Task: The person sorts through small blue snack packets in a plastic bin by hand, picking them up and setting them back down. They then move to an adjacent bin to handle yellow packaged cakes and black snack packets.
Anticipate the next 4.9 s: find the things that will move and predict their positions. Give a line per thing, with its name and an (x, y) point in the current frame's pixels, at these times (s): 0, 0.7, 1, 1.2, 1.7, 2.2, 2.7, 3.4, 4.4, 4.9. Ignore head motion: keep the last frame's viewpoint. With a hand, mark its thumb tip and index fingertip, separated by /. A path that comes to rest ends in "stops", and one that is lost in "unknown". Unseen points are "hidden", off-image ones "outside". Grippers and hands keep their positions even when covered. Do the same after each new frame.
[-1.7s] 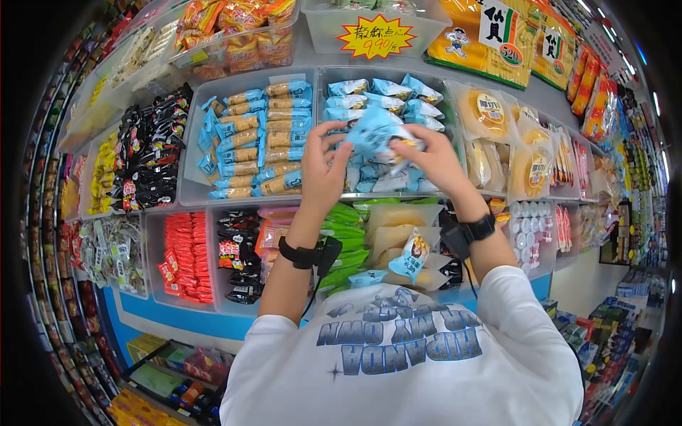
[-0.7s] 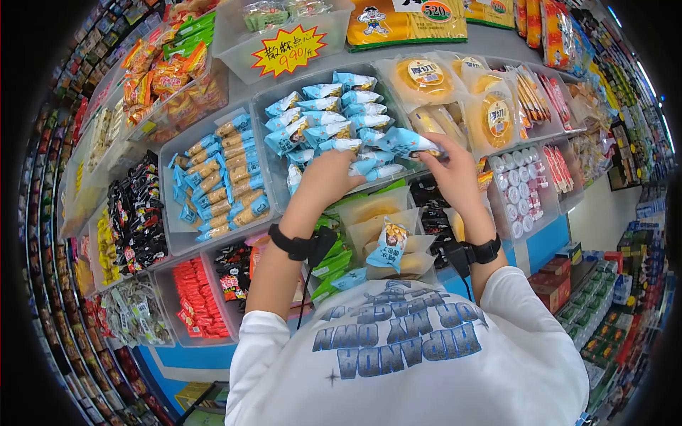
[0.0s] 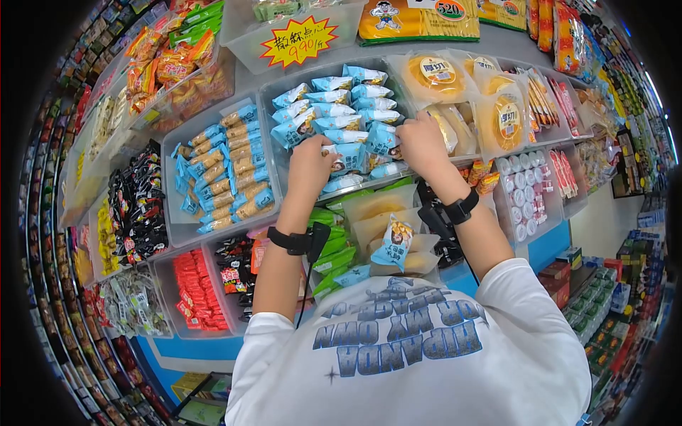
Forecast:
light blue snack packet: (385, 138) (375, 142) (375, 142) (377, 147) (371, 145) (376, 147) (383, 154) stops
light blue snack packet: (346, 160) (316, 140) (337, 153) (336, 161) (335, 157) (344, 155) (343, 166) (336, 172) stops
light blue snack packet: (393, 243) (393, 243) (393, 243) (393, 243) (393, 243) (393, 243) (393, 243) (393, 249) (385, 166) (383, 174)
light blue snack packet: (353, 276) (353, 276) (353, 276) (353, 276) (353, 276) (353, 276) (353, 276) (343, 270) (328, 265) (337, 235)
left hand: (336, 157)/(327, 145) (318, 150)/(297, 132) (330, 163)/(322, 146) (322, 171)/(317, 158) (324, 171)/(314, 158) (334, 166)/(326, 149) (335, 164)/(323, 146) (339, 281)/(335, 262) (311, 258)/(332, 236) (341, 255)/(336, 219)
right hand: (407, 144)/(401, 137) (392, 144)/(377, 137) (391, 144)/(373, 139) (388, 154)/(373, 147) (381, 160)/(375, 150) (391, 142)/(376, 138) (392, 138)/(386, 130) (407, 252)/(397, 234) (406, 155)/(402, 152) (398, 159)/(397, 153)

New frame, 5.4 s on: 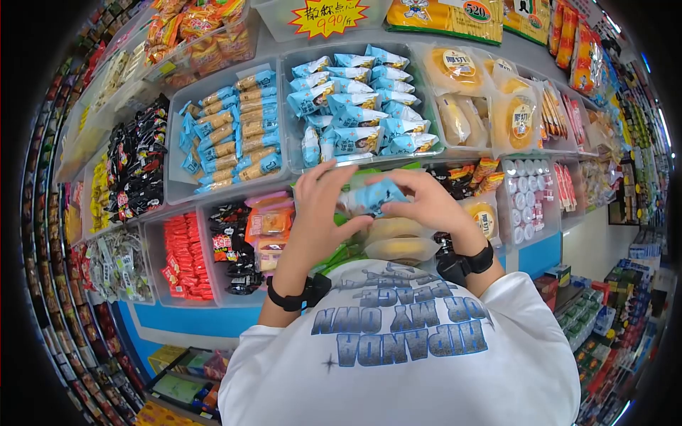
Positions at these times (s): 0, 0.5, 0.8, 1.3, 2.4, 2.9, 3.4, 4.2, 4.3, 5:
light blue snack packet: (371, 198) (359, 187) (344, 142) (358, 149) (367, 150) stops
left hand: (359, 215)/(356, 163) (349, 191)/(336, 160) (324, 153)/(316, 134) (333, 158)/(334, 147) (366, 132)/(351, 108) (362, 112)/(336, 93) (317, 138)/(319, 120) (316, 273)/(312, 260) (317, 275)/(312, 261) (346, 290)/(330, 264)
right hand: (383, 210)/(372, 183) (379, 194)/(373, 170) (374, 145)/(367, 138) (382, 145)/(374, 147) (376, 128)/(394, 96) (380, 119)/(399, 92) (430, 142)/(428, 128) (438, 253)/(439, 234) (444, 253)/(446, 235) (462, 274)/(462, 262)

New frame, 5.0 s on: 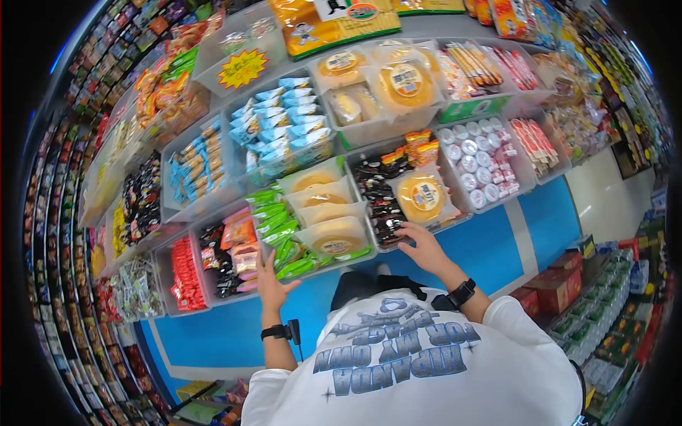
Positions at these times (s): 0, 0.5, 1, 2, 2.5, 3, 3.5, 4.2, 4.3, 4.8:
round yellow cake in clear wrapper: (422, 197) (421, 197) (477, 189) (483, 195) (486, 187) (485, 189) (475, 183) stops
orange snack packet: (392, 158) (392, 158) (392, 158) (403, 160) (410, 162) (431, 149) stops
left hand: (294, 276)/(273, 251) (288, 266)/(269, 253) (261, 256)/(256, 249) (386, 158)/(384, 161) (400, 163)/(397, 163) (432, 157)/(428, 149) (424, 224)/(433, 211) (420, 217)/(423, 200) (416, 212)/(418, 196) (432, 219)/(433, 210)
right hand: (402, 245)/(399, 233) (425, 203)/(443, 186) (483, 198)/(487, 192) (491, 200)/(490, 191) (494, 191)/(492, 182) (494, 191)/(492, 183) (484, 186)/(482, 179) stops

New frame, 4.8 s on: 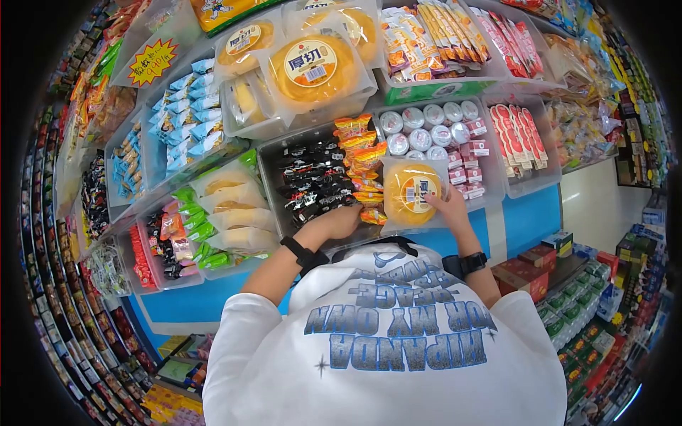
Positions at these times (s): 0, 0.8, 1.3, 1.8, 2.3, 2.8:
orange snack packet: (373, 216) (357, 228) (370, 239) stops
left hand: (357, 225)/(363, 212) (340, 233)/(337, 230) (327, 220)/(321, 212) (338, 221)/(334, 214) (329, 198)/(330, 187) (319, 197)/(324, 179)

